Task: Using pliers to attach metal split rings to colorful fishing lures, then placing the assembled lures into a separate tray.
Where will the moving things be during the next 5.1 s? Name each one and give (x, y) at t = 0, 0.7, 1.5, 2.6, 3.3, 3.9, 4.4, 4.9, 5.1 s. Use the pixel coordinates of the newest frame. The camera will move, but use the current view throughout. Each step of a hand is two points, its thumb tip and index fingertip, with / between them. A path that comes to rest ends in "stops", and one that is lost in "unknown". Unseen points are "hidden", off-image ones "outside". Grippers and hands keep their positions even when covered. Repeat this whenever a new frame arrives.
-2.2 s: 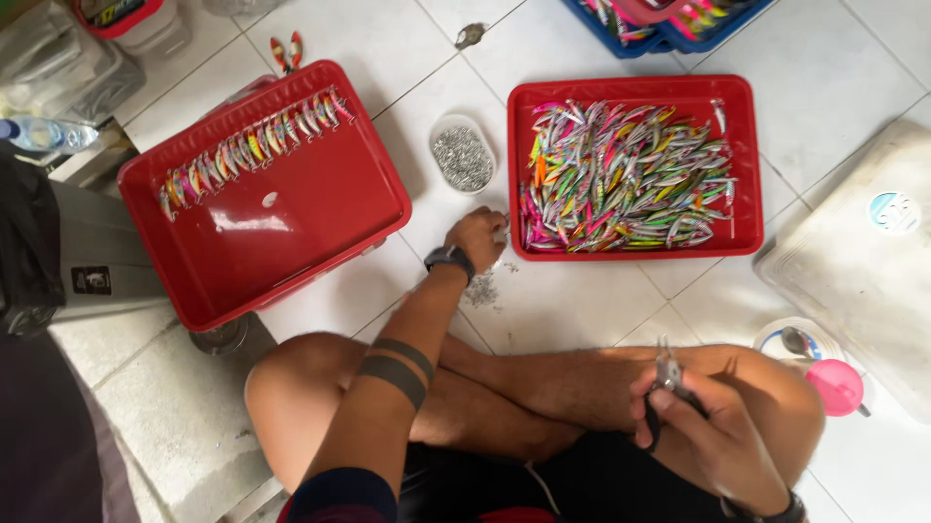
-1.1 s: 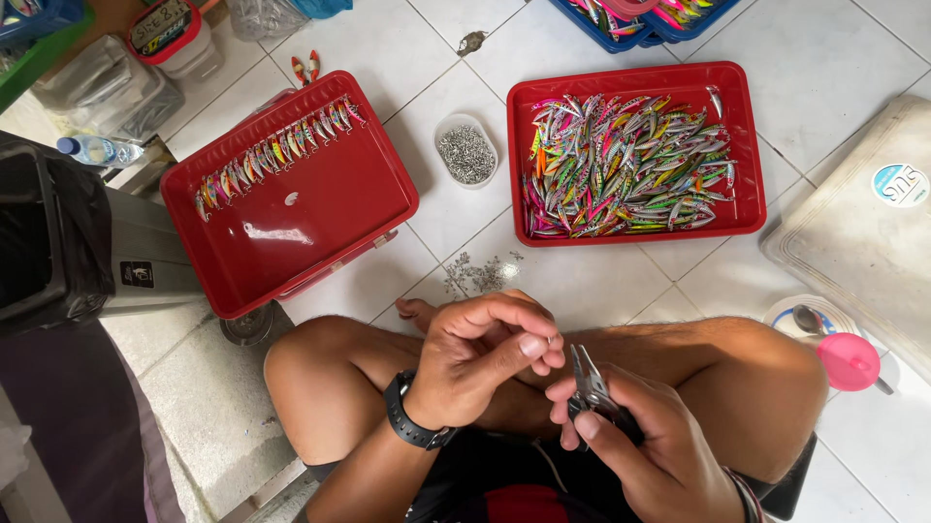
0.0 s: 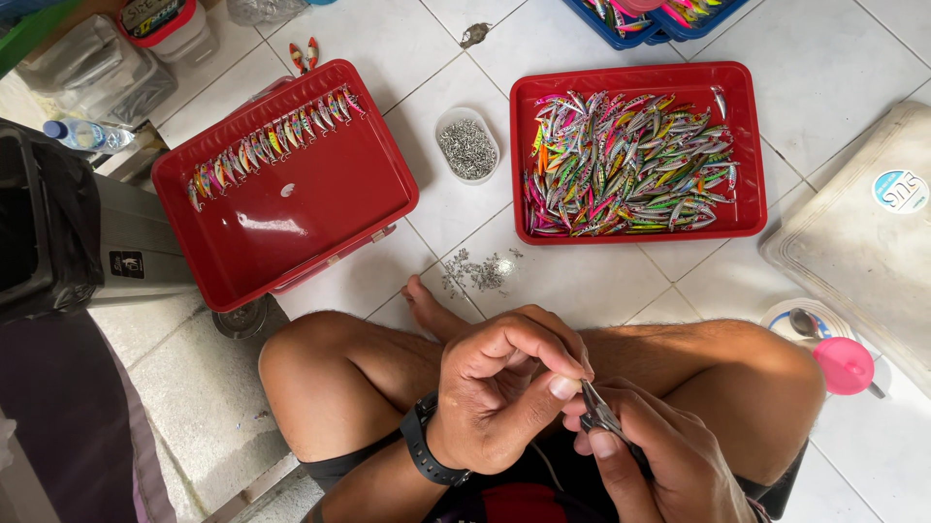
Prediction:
split ring pliers: (602, 418) (630, 391) (668, 312) (541, 341) (564, 370) (548, 367) (569, 409) (562, 420) (556, 422)
green-backed fishing lure: hidden hidden hidden (510, 303) (515, 341) (507, 340) (486, 370) (488, 386) (486, 388)
small metal split ring: (583, 382) (607, 332) (660, 268) (534, 294) (539, 324) (524, 327) (517, 371) (518, 390) (512, 392)
left hand: (573, 374)/(572, 373) (599, 340)/(600, 281) (559, 187)/(559, 174) (523, 318)/(501, 308) (520, 340)/(513, 341) (519, 343)/(503, 338) (475, 373)/(492, 353) (470, 383)/(495, 369) (466, 380)/(495, 372)
right hand: (598, 438)/(571, 422) (643, 423)/(610, 400) (663, 321)/(640, 345) (537, 352)/(529, 374) (555, 379)/(542, 363) (539, 376)/(529, 351) (576, 430)/(539, 427) (573, 438)/(538, 452) (580, 444)/(539, 444)

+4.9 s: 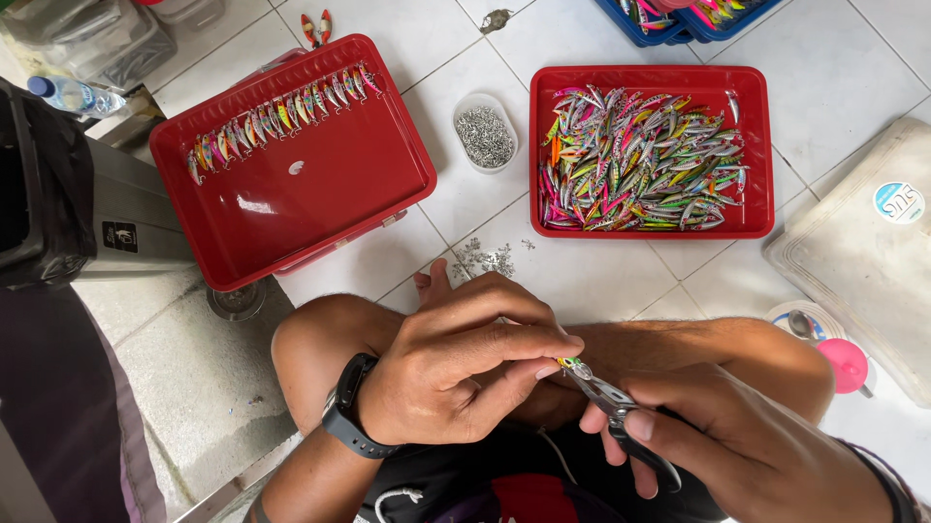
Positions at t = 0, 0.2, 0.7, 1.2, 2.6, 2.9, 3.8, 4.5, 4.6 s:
split ring pliers: (614, 404) (611, 405) (609, 406) (609, 410) (576, 405) (583, 373) (588, 347) (581, 307) (581, 307)
green-backed fishing lure: (566, 363) (563, 365) (551, 361) (543, 369) (520, 371) (539, 332) (536, 332) (465, 277) (460, 288)
small metal split ring: (580, 370) (576, 373) (562, 369) (555, 374) (537, 373) (551, 338) hidden hidden hidden
left hand: (546, 360)/(573, 346) (542, 357)/(573, 349) (535, 351)/(559, 344) (524, 361)/(547, 355) (512, 381)/(526, 362) (537, 335)/(546, 325) (523, 324)/(536, 319) (461, 265)/(452, 233) (462, 272)/(458, 247)
right hand: (631, 421)/(585, 436) (639, 427)/(591, 427) (638, 428)/(590, 414) (616, 418)/(583, 460) (587, 420)/(581, 456) (593, 378)/(594, 416) (588, 343)/(583, 386) (579, 321)/(590, 328) (579, 321)/(591, 327)

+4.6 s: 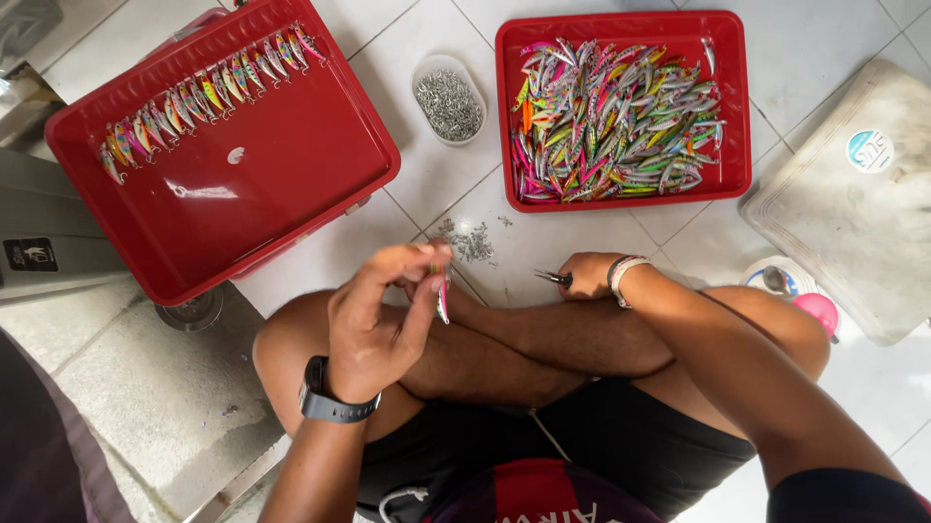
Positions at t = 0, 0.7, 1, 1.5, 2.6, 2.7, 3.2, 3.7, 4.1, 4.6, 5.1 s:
split ring pliers: (561, 279) (563, 280) (552, 271) (526, 234) (638, 344) (646, 348) (645, 401) (609, 427) (610, 426) (612, 428) (636, 435)
green-backed fishing lure: (441, 295) (466, 309) (469, 311) (450, 295) (496, 399) (498, 407) (482, 443) (499, 521) outside outside (506, 455)
small metal split ring: hidden hidden hidden hidden (573, 340) (575, 345) (568, 381) (570, 398) (572, 402) (578, 399) (596, 370)
left hand: (441, 276)/(434, 249) (473, 312)/(476, 297) (479, 313)/(479, 299) (460, 299)/(461, 287) (567, 358)/(565, 344) (568, 362)/(568, 348) (554, 380)/(554, 378) (556, 431)/(558, 422) (561, 442)/(561, 437) (569, 444)/(569, 436) (501, 478)/(531, 442)
right hand: (560, 294)/(573, 298) (562, 301)/(564, 301) (543, 296)/(545, 289) (533, 237)/(526, 222) (580, 340)/(576, 327) (586, 343)/(580, 335) (653, 427)/(594, 368) (607, 450)/(569, 421) (609, 453)/(582, 431) (612, 455)/(583, 436) (647, 456)/(611, 487)

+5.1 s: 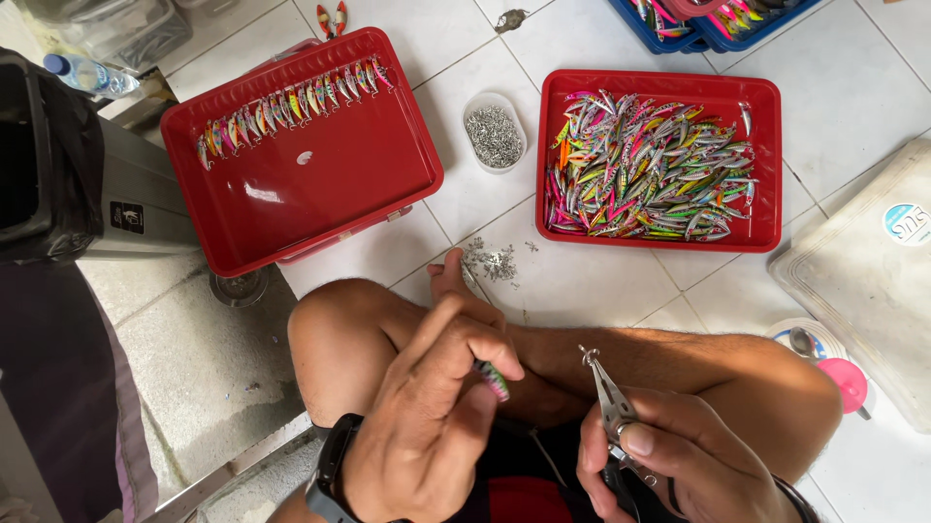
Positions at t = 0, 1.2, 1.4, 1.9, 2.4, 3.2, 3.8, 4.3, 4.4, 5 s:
split ring pliers: (618, 417) (605, 405) (603, 400) (589, 406) (612, 431) (600, 408) (566, 364) (502, 295) (504, 290) (561, 311)
green-backed fishing lure: (493, 379) (532, 389) (543, 381) (535, 371) (486, 353) (471, 350) (445, 278) (356, 194) (303, 166) (384, 103)
small metal split ring: (589, 354) (579, 361) (575, 353) (566, 354) (558, 364) (544, 380) (512, 317) hidden hidden hidden
left hand: (486, 392)/(515, 376) (549, 385)/(550, 368) (546, 383)/(547, 367) (533, 382)/(540, 357) (508, 414)/(544, 386) (501, 384)/(523, 365) (469, 326)/(496, 313) (384, 243)/(406, 229) (333, 214)/(352, 204) (394, 122)/(381, 114)
right hand: (625, 432)/(592, 466) (603, 424)/(585, 422) (601, 420)/(582, 415) (588, 425)/(560, 393) (599, 441)/(549, 403) (595, 424)/(583, 422) (563, 373)/(573, 414) (499, 302)/(487, 326) (502, 297)/(489, 318) (551, 317)/(544, 332)

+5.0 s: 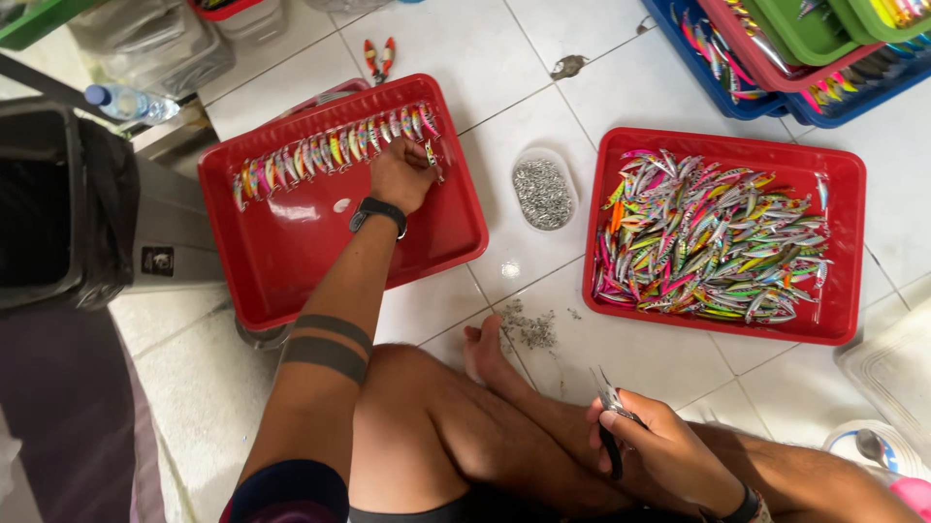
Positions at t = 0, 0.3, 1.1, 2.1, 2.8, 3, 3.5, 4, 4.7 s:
split ring pliers: (611, 405) (632, 416) (647, 436) (701, 482) outside outside outside outside (748, 471)
small metal split ring: hidden hidden hidden hidden hidden (667, 489) outside outside (734, 419)
left hand: (437, 168)/(424, 159) (433, 167)/(433, 160) (435, 170)/(427, 163) (554, 302)/(558, 308) (638, 417)/(637, 409) (656, 488)/(651, 478) outside outside/(707, 512) (610, 257)/(606, 252)
right hand: (600, 412)/(590, 426) (618, 426)/(611, 439) (637, 447)/(623, 452) (685, 492)/(665, 490) outside/(667, 518) outside outside outside (748, 480)/(711, 499)

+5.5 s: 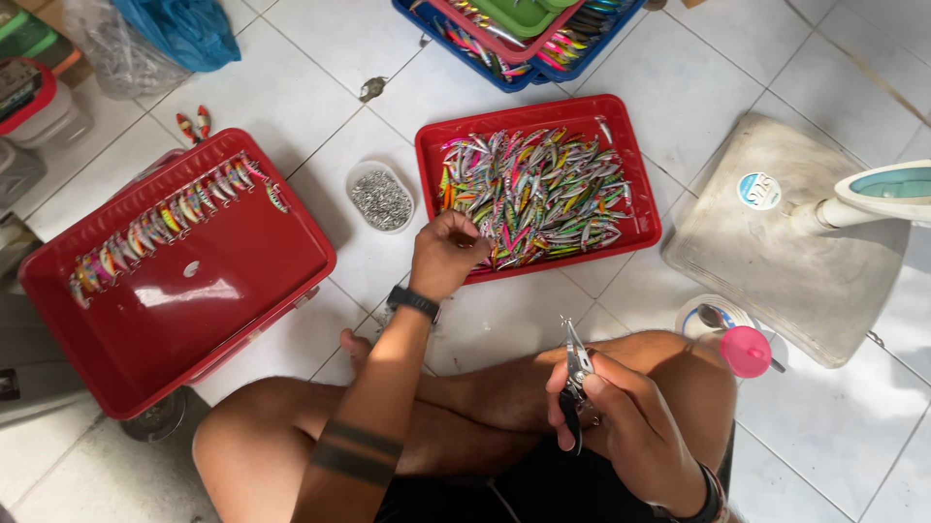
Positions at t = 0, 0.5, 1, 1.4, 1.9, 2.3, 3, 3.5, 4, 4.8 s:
split ring pliers: (579, 369) (515, 400) (480, 431) (488, 441) (494, 435) (476, 431) (499, 486) (501, 479) (493, 486) (450, 471)
pink fishing lure: (477, 243) (459, 363) (433, 415) (439, 431) (430, 412) (430, 410) (396, 485) (390, 479) (392, 505) (375, 479)
small metal split ring: (566, 321) (504, 352) (465, 387) (461, 405) (460, 390) (451, 389) (445, 474) (444, 467) (415, 452) (381, 439)
left hand: (487, 241)/(475, 238) (463, 382)/(440, 351) (442, 417)/(425, 418) (446, 434)/(426, 427) (442, 422)/(422, 414) (437, 423)/(422, 414) (375, 486)/(399, 463) (375, 475)/(390, 461) (362, 516)/(387, 479) (333, 488)/(369, 460)
right hand: (586, 373)/(550, 394) (535, 429)/(543, 391) (481, 450)/(460, 426) (487, 458)/(470, 422) (507, 465)/(499, 409) (463, 447)/(456, 402) (508, 506)/(478, 511) (518, 488)/(483, 507) (496, 493)/outside (444, 472)/(446, 517)

